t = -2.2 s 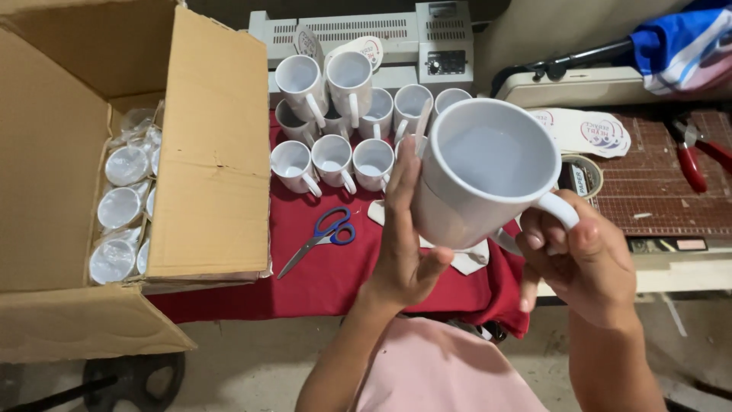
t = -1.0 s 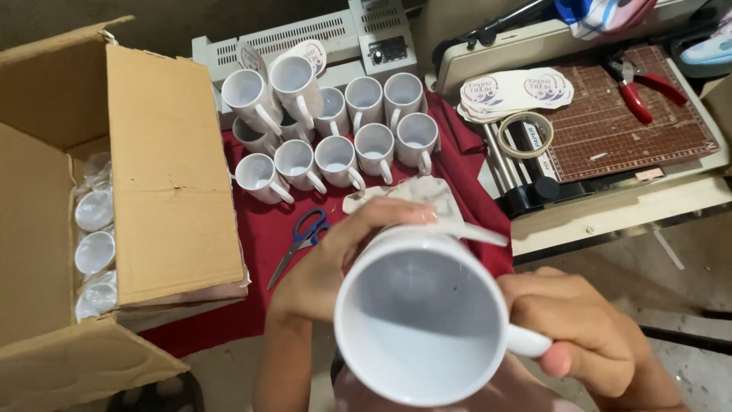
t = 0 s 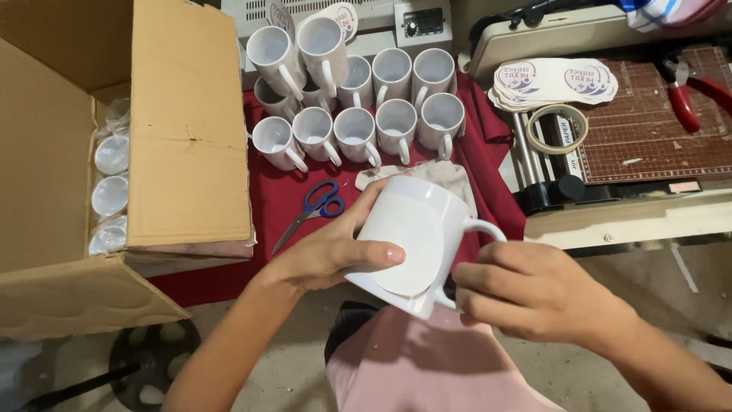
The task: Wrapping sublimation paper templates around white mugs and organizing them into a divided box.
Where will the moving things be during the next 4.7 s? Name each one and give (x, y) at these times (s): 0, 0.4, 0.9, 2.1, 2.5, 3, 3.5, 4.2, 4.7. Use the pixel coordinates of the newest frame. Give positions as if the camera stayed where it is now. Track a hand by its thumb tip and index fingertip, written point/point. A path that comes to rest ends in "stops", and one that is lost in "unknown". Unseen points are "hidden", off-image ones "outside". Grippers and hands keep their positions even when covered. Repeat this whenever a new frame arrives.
white ceramic mug: (412, 246) (406, 254) (423, 278) (410, 285) (405, 284) (405, 285) (415, 268) (382, 249) (375, 253)
sublimation paper template: (403, 243) (388, 251) (398, 268) (389, 273) (388, 275) (392, 276) (398, 267) (386, 280) (403, 292)
left hand: (395, 253)/(411, 188) (383, 266)/(395, 171) (383, 285)/(433, 193) (376, 295)/(434, 202) (366, 300)/(430, 202) (367, 298)/(435, 209) (376, 284)/(423, 202) (411, 285)/(309, 211) (435, 297)/(313, 240)
right hand: (465, 313)/(473, 297) (471, 299)/(445, 270) (461, 306)/(436, 264) (442, 313)/(429, 289) (436, 303)/(418, 274) (447, 308)/(422, 270) (475, 303)/(470, 282) (459, 287)/(475, 235) (459, 275)/(468, 230)

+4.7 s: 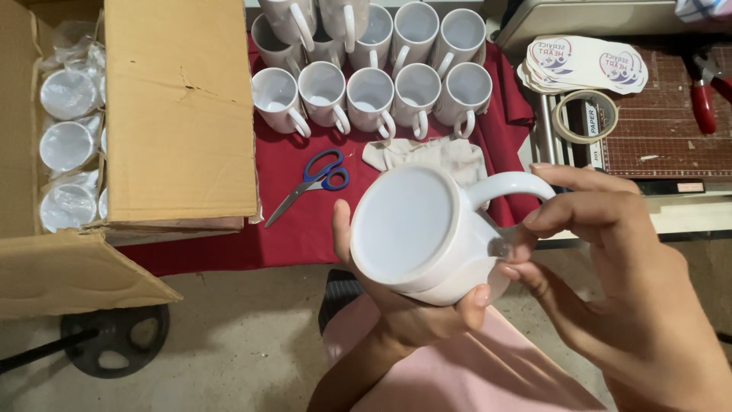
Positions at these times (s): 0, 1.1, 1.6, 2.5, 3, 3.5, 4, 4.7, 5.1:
white ceramic mug: (426, 235) (460, 237) (595, 220) outside outside outside outside outside outside
sublimation paper template: (457, 280) (493, 282) (617, 267) outside outside outside hidden hidden hidden
left hand: (484, 287)/(358, 215) (513, 296)/(402, 211) (636, 290)/(520, 176) outside outside outside outside outside outside
right hand: (518, 265)/(546, 219) (543, 272)/(525, 177) outside/(626, 189) outside outside outside outside outside outside

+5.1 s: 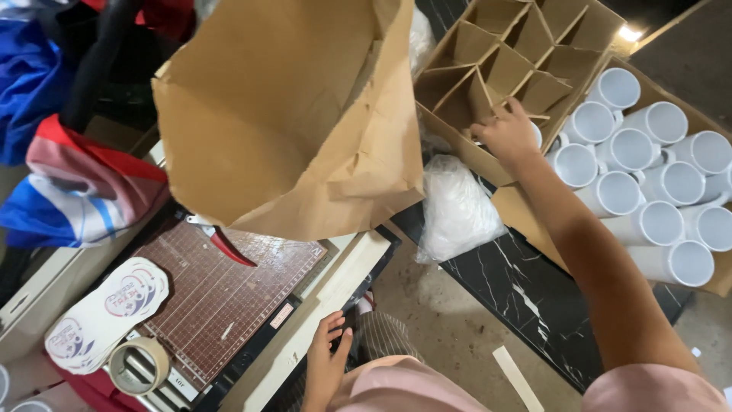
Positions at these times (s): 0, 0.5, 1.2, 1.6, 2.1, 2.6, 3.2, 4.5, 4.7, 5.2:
white ceramic mug: (528, 137) (513, 139) (507, 143) (500, 144) (490, 141) (500, 144) hidden hidden hidden hidden
left hand: (349, 331)/(339, 314) (347, 335)/(337, 319) (346, 339)/(338, 321) (345, 338)/(337, 322) (341, 341)/(332, 324) (318, 358)/(307, 342) outside outside outside outside
right hand: (491, 137)/(476, 132) (522, 121)/(530, 111) (493, 146)/(500, 145) (490, 138)/(510, 149) (491, 128)/(474, 128) (508, 144)/(498, 121) outside outside outside outside

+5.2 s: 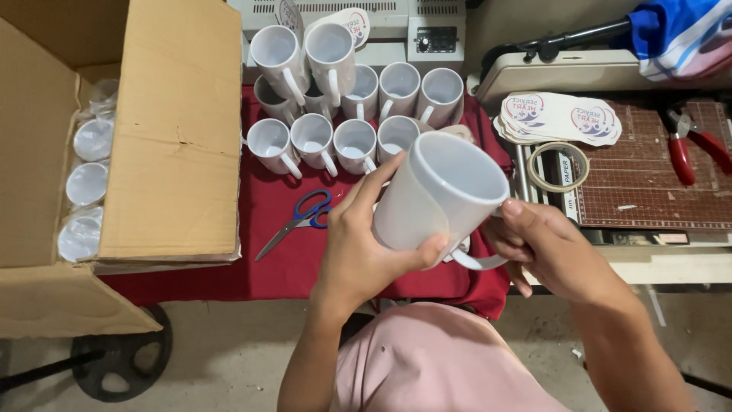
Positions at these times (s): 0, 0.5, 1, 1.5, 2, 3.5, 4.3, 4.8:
white ceramic mug: (440, 195) (424, 226) (390, 257) (395, 304) (387, 284) (404, 303) (390, 218) (464, 222)
sublimation paper template: (409, 215) (455, 178) (440, 238) (425, 298) (397, 270) (426, 288) (370, 263) (440, 247)
left hand: (442, 242)/(401, 154) (439, 288)/(412, 177) (411, 309)/(410, 218) (371, 297)/(416, 254) (363, 265)/(416, 264) (325, 272)/(415, 253) (406, 263)/(336, 184) (480, 285)/(380, 207)
right hand: (512, 201)/(520, 243) (481, 243)/(487, 276) (514, 234)/(492, 231) (434, 274)/(408, 258) (423, 270)/(417, 260) (409, 303)/(364, 247) (455, 209)/(441, 202) (467, 194)/(438, 188)

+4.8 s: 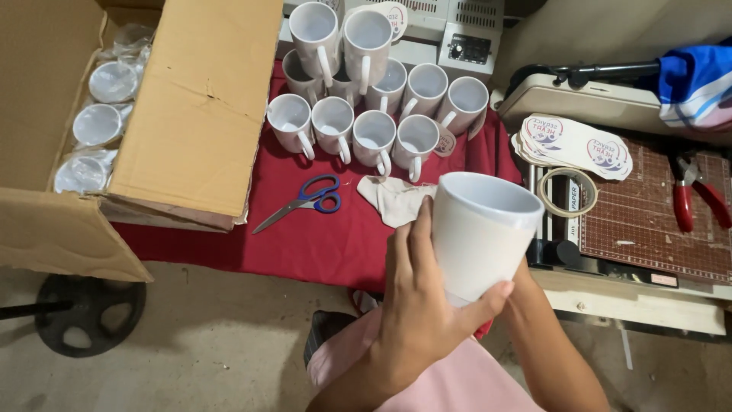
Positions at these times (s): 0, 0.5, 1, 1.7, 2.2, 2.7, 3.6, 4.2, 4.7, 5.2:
white ceramic mug: (483, 235) (513, 235) (565, 240) (564, 262) (557, 264) (552, 272) (545, 271) (506, 237) (464, 198) (488, 154)
sublimation paper template: (478, 250) (513, 237) (561, 249) (537, 278) (528, 280) (519, 287) (519, 289) (523, 302) (554, 147) (570, 198)
left hand: (512, 292)/(423, 202) (465, 245)/(448, 197) (503, 252)/(497, 220) (511, 254)/(500, 231) (502, 251)/(498, 239) (492, 256)/(494, 245) (489, 265)/(481, 253) (460, 257)/(451, 229) (442, 245)/(450, 228) (577, 246)/(507, 154)
right hand: (489, 208)/(460, 199) (488, 205)/(466, 195) (506, 199)/(501, 214) (497, 243)/(489, 258) (510, 201)/(495, 226) (511, 210)/(493, 235) (502, 206)/(484, 228) (477, 185)/(462, 207) (502, 170)/(498, 164) (501, 177)/(521, 164)

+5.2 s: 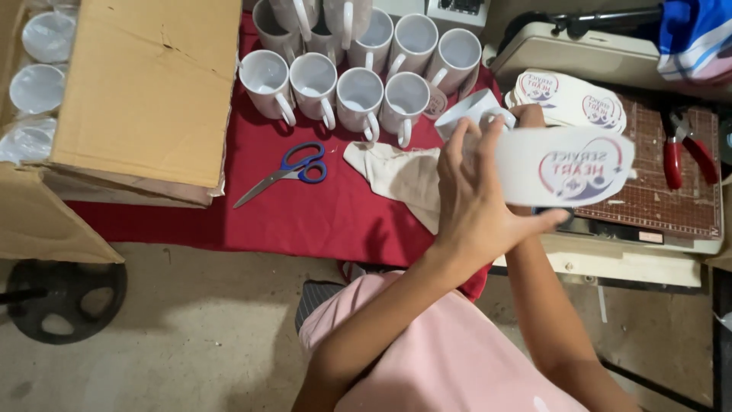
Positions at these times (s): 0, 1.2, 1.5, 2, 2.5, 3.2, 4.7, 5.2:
white ceramic mug: (471, 120) (516, 149) (532, 165) (534, 194) (500, 199) (609, 270) outside outside
sublimation paper template: (555, 167) (470, 166) (503, 176) (531, 206) (498, 214) (602, 279) outside outside
left hand: (560, 218)/(494, 120) (406, 160)/(412, 154) (428, 160)/(434, 159) (476, 184)/(480, 168) (449, 184)/(476, 188) (604, 274)/(592, 260) outside outside
right hand: (484, 146)/(506, 131) (554, 136)/(566, 129) (587, 133)/(549, 134) (559, 158)/(526, 152) (553, 176)/(515, 167) (671, 277)/(633, 255) outside outside

